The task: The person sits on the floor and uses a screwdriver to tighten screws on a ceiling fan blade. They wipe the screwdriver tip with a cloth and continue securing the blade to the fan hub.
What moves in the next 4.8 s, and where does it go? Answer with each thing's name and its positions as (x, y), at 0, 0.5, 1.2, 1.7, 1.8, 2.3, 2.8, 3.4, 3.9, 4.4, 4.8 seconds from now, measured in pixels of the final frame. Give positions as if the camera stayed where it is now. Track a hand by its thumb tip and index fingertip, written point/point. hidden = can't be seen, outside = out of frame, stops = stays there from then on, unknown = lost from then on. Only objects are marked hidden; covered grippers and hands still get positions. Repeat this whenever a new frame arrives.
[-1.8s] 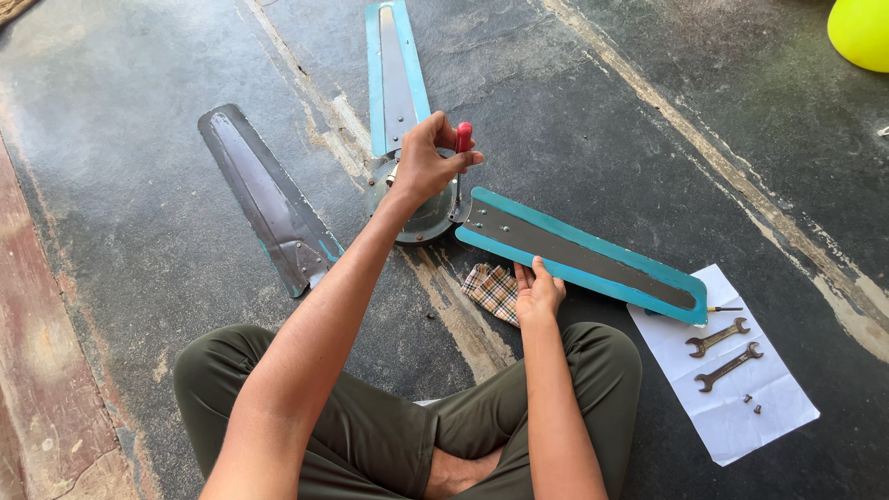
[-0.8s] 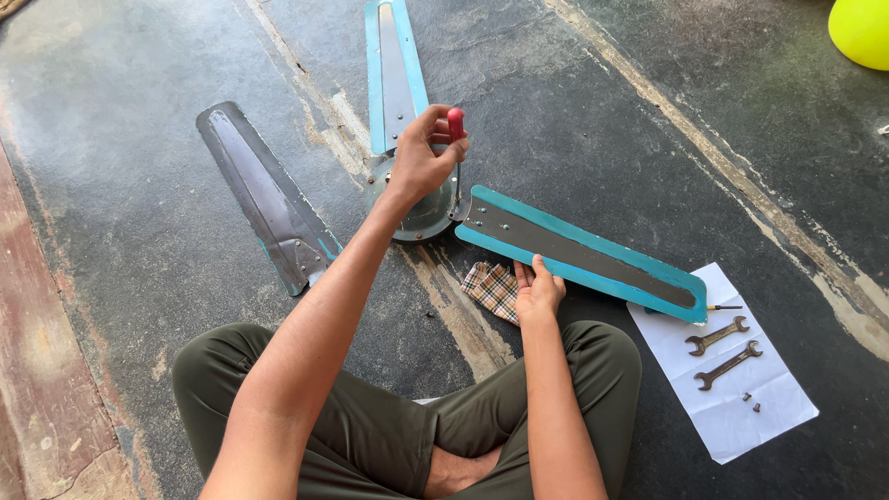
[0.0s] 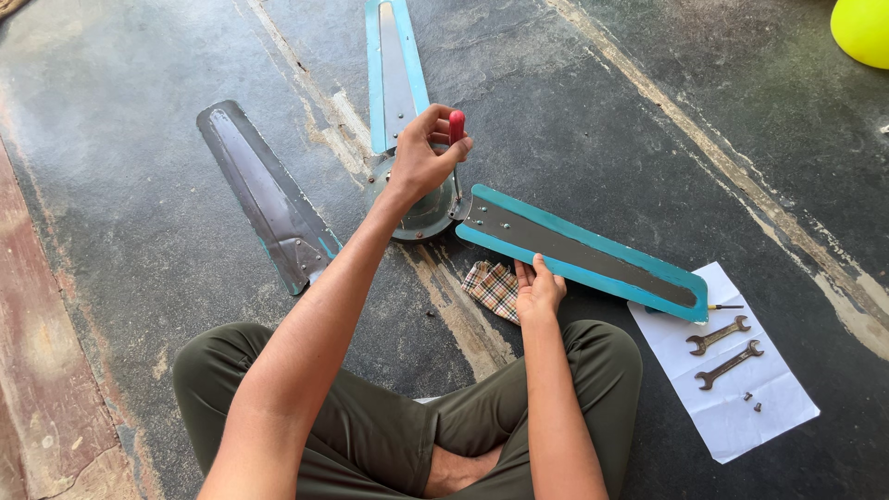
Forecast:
left hand: (466, 143)/(460, 126) (477, 144)/(459, 140) (473, 145)/(456, 138) (465, 143)/(460, 124) (461, 142)/(464, 121) (464, 142)/(451, 136) (465, 148)/(440, 142) (476, 156)/(449, 139) (460, 150)/(461, 131) (463, 152)/(448, 142) (451, 150)/(436, 141)

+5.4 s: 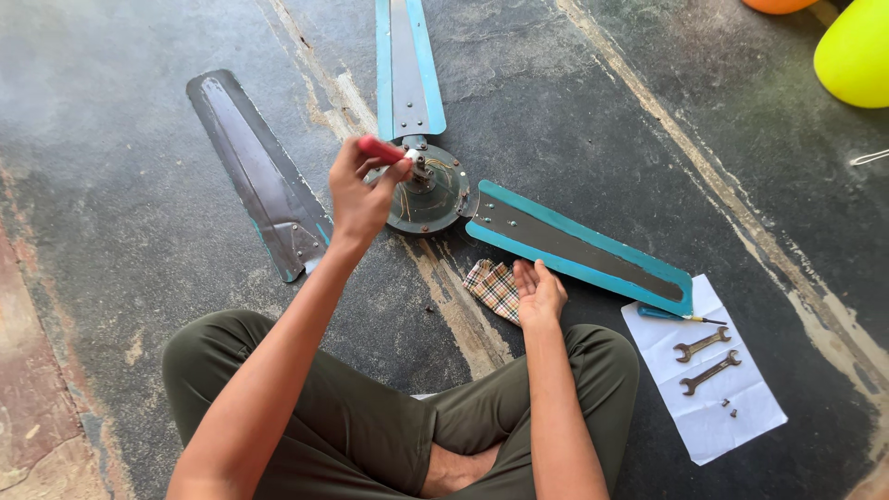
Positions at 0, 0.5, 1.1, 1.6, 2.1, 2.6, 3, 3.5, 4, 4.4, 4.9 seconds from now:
red-handled screwdriver: (400, 158) (340, 200) (339, 200) (337, 203) (347, 222) (342, 265) (345, 263) (345, 263) (366, 271) (391, 270) (484, 284)
small dark screw: (467, 203) (467, 203) (458, 187) (459, 189) (456, 285) (436, 307) (429, 309) (438, 307) stops
left hand: (406, 161)/(388, 152) (338, 196)/(324, 195) (336, 195)/(328, 187) (334, 198)/(325, 191) (346, 213)/(336, 199) (336, 248)/(325, 237) (338, 249)/(328, 241) (334, 251)/(324, 244) (349, 261)/(320, 251) (346, 262)/(346, 260) (424, 291)/(428, 294)
right hand: (538, 262)/(536, 261) (482, 216)/(483, 218) (450, 189)/(443, 176) (455, 185)/(452, 178) (454, 286)/(453, 279) (440, 308)/(440, 301) (433, 311)/(433, 302) (440, 305)/(441, 292) (440, 295)/(438, 286) (467, 280)/(469, 274) (545, 278)/(542, 272)

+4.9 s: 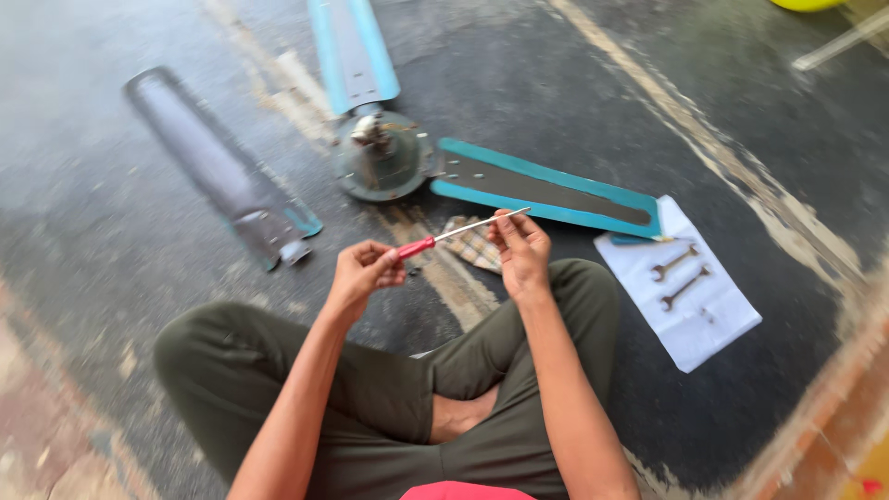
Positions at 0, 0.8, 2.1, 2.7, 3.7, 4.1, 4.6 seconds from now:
red-handled screwdriver: (444, 236) (718, 295) (696, 325) stops
plaid cloth: (474, 243) (474, 243) (474, 243) (474, 243) (450, 240) (439, 238) (427, 265)
small dark screw: (417, 271) (417, 271) (417, 271) (417, 271) (401, 266) (398, 270) (412, 260)
left hand: (389, 254)/(393, 256) (680, 327)/(675, 320) (690, 351)/(681, 329) (398, 245)/(398, 231) (394, 281)/(391, 268) (391, 273)/(389, 268) (405, 259)/(405, 259)
right hand: (500, 220)/(497, 215) (709, 297)/(714, 289) (705, 310)/(716, 312) (492, 217)/(493, 212) (457, 237)/(467, 224) (453, 240)/(458, 236) (429, 255)/(428, 250)

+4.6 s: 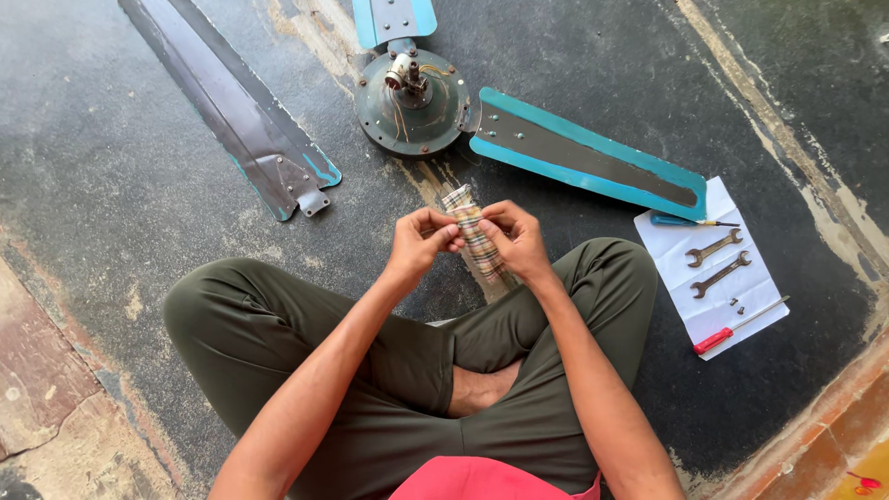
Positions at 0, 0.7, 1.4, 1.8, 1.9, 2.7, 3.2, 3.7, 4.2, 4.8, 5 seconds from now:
plaid cloth: (475, 233) (472, 240) (474, 240) (473, 235) (474, 235) (504, 233) (502, 228) (490, 212) (492, 211) (490, 225) (491, 243)
small dark screw: (460, 226) (464, 231) (468, 228) (468, 231) (465, 226) (485, 216) stops
left hand: (454, 226)/(454, 225) (457, 230)/(455, 229) (462, 228)/(460, 228) (462, 233)/(461, 230) (459, 223)/(457, 222) (474, 216)/(475, 208) (476, 213)/(479, 209) (475, 210)/(482, 207) (480, 213)/(485, 212) (484, 217)/(486, 221) (480, 210)/(483, 215)
right hand: (481, 224)/(481, 220) (470, 233)/(470, 230) (482, 229)/(475, 222) (486, 230)/(474, 223) (484, 231)/(477, 225) (516, 204)/(516, 199) (518, 202)/(519, 199) (500, 212)/(498, 203) (495, 217)/(494, 209) (495, 213)/(491, 214) (503, 209)/(496, 206)

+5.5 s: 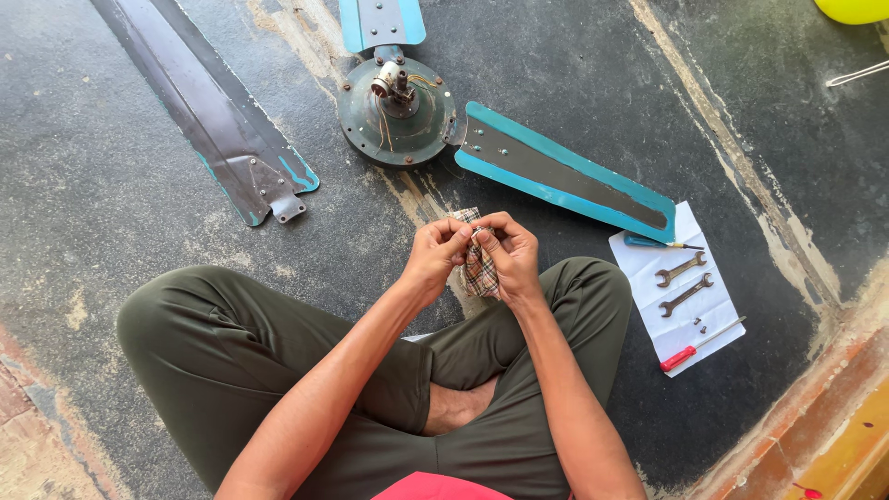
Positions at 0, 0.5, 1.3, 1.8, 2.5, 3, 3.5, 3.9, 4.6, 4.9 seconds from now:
plaid cloth: (475, 256) (479, 260) (472, 255) (470, 254) (475, 257) (472, 254) (475, 256) (474, 256) (481, 269) (499, 278)
small dark screw: (472, 229) (476, 228) (471, 224) (471, 227) (468, 225) (471, 227) (474, 227) (474, 227) (500, 228) (523, 225)
left hand: (470, 226)/(470, 235) (470, 228)/(472, 233) (463, 223)/(465, 233) (466, 227)/(466, 234) (463, 222)/(463, 233) (464, 225)/(465, 234) (470, 226)/(467, 231) (467, 225)/(467, 229) (489, 233)/(490, 212) (504, 242)/(498, 239)
right hand: (479, 233)/(477, 226) (496, 223)/(489, 221) (479, 231)/(481, 226) (480, 228)/(480, 223) (487, 227)/(487, 218) (478, 230)/(479, 226) (488, 225)/(487, 219) (475, 233)/(479, 222) (509, 232)/(506, 223) (530, 229)/(531, 218)

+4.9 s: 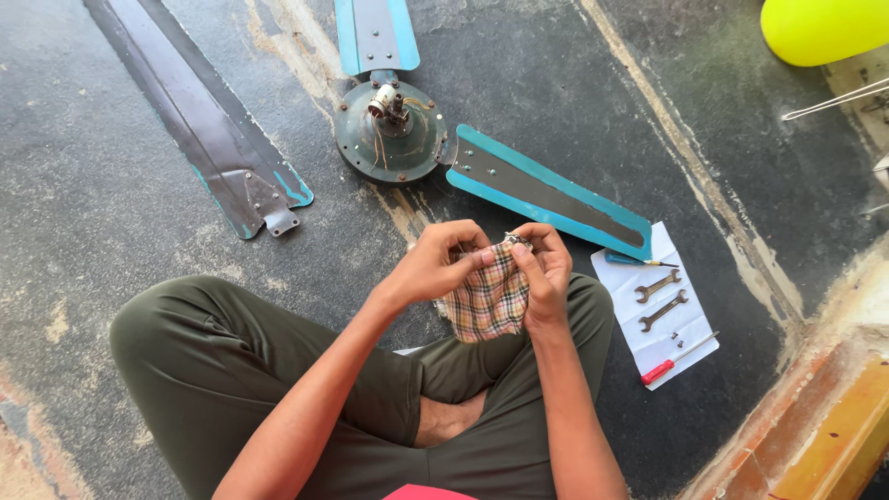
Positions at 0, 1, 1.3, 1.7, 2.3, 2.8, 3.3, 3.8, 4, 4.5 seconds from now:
plaid cloth: (486, 292) (525, 299) (544, 287) (556, 269) (539, 272) (547, 275) (544, 271) (528, 270) (529, 267) (537, 255)
small dark screw: (508, 242) (545, 224) (527, 228) (544, 222) (547, 213) (558, 225) (547, 214) (546, 212) (554, 217) (545, 217)
left hand: (491, 257)/(485, 255) (536, 221)/(532, 215) (520, 217)/(511, 219) (532, 223)/(546, 207) (538, 220)/(539, 209) (549, 242)/(546, 236) (535, 222)/(537, 203) (533, 217)/(530, 210) (529, 225)/(529, 221) (523, 224)/(525, 219)
right hand: (515, 246)/(516, 235) (552, 244)/(559, 225) (583, 232)/(602, 224) (600, 215)/(611, 202) (583, 240)/(567, 207) (569, 224)/(574, 215) (588, 228)/(597, 204) (556, 229)/(553, 211) (563, 227)/(554, 210) (564, 232)/(551, 212)

